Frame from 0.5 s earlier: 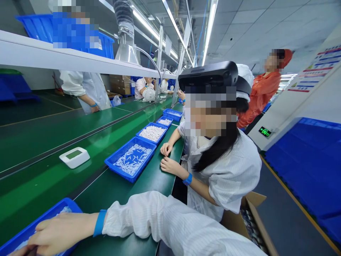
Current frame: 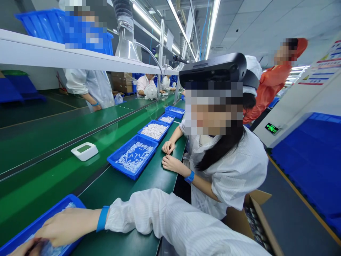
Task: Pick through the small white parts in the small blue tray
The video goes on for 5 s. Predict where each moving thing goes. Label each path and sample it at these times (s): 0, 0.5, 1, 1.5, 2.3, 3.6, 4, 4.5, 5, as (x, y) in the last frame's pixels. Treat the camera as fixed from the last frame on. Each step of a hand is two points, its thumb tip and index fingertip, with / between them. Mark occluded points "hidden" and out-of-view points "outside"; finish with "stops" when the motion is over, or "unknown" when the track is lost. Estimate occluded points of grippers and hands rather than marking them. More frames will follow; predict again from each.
small white plastic part: hidden (37, 236) (29, 233) (24, 235) (29, 236) (18, 239) (21, 238) (25, 242) (15, 241)
right hand: (46, 234)/(43, 249) (46, 236)/(47, 236) (35, 230)/(27, 236) (25, 233)/(31, 237) (32, 234)/(36, 236) (19, 234)/(28, 237) (23, 233)/(29, 238) (33, 236)/(30, 242) (18, 232)/(27, 237)

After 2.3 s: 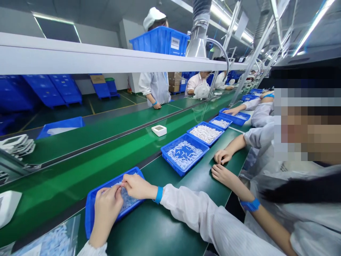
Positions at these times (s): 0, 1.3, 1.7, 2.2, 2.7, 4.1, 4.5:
left hand: (118, 189)/(121, 188) (115, 185)/(118, 184) (115, 186)/(118, 185) (114, 190)/(120, 192) (113, 185)/(116, 182) (113, 193)/(119, 194) (114, 187)/(119, 188)
right hand: (123, 184)/(124, 186) (118, 180)/(121, 184) (119, 181)/(121, 185) (122, 185)/(120, 188) (118, 179)/(121, 185) (121, 186)/(119, 192) (116, 179)/(121, 187)

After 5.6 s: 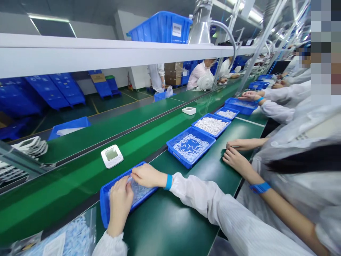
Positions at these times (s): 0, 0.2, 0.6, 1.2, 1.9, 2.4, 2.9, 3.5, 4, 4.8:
small white plastic part: (130, 176) (158, 141) hidden hidden hidden hidden hidden hidden hidden hidden
left hand: (128, 183)/(131, 178) (128, 183)/(128, 175) (122, 188)/(124, 180) (122, 189)/(125, 185) (122, 183)/(124, 179) (126, 181)/(129, 178) (126, 181)/(129, 182) (125, 181)/(129, 182) (124, 186)/(130, 186) (127, 180)/(128, 174)
right hand: (133, 173)/(137, 176) (161, 143)/(162, 145) (166, 150)/(166, 153) (135, 182)/(137, 182) (128, 176)/(128, 177) (129, 177)/(131, 181) (129, 177)/(131, 180) (129, 177)/(132, 180) (134, 184)/(130, 184) (129, 174)/(133, 177)

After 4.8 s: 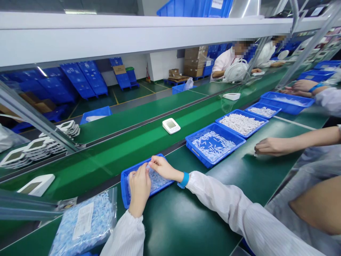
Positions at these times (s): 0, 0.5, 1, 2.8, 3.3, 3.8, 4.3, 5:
left hand: (147, 169)/(148, 164) (144, 172)/(147, 175) (144, 176)/(149, 177) (140, 176)/(142, 171) (135, 172)/(139, 170) (134, 170)/(140, 168) (142, 169)/(145, 165) (145, 170)/(147, 171)
right hand: (148, 164)/(152, 167) (148, 167)/(152, 173) (150, 171)/(153, 175) unknown

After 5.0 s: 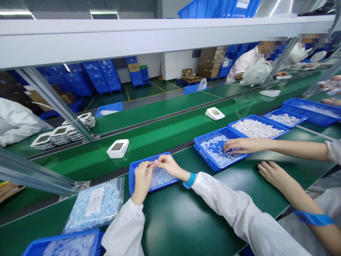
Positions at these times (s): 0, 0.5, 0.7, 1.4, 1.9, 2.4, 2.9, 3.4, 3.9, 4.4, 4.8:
small white plastic part: (154, 163) (155, 164) (155, 164) (155, 166) (155, 163) (156, 162) (155, 164) (156, 166) (157, 166) (158, 165) (168, 149)
left hand: (153, 164)/(155, 165) (154, 166)/(156, 166) (153, 167)/(157, 168) (151, 169)/(156, 169) (155, 167)/(158, 165) (154, 166)/(157, 167) (151, 168)/(156, 168) (151, 170)/(157, 169) (152, 171)/(158, 171) (153, 171)/(158, 172) (157, 167)/(158, 162)
right hand: (154, 162)/(158, 166) (155, 162)/(159, 167) (157, 164)/(160, 169) (156, 166)/(158, 172) (154, 165)/(158, 168) (157, 161)/(159, 166) (157, 166)/(159, 171) (158, 167)/(162, 172) (160, 168)/(162, 173) (159, 167)/(161, 173) (173, 150)/(176, 154)

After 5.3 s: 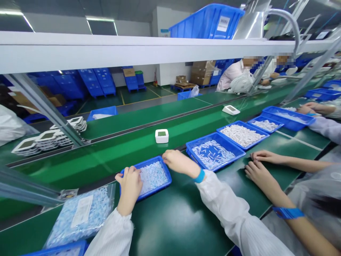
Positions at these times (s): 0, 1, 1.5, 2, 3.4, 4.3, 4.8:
small white plastic part: hidden hidden (144, 164) (144, 167) (145, 169) stops
left hand: (137, 175)/(142, 173) (134, 172)/(138, 173) (140, 168)/(143, 169) (144, 166)/(147, 173) (144, 171)/(146, 173) (144, 173)/(147, 179) (143, 174)/(146, 179)

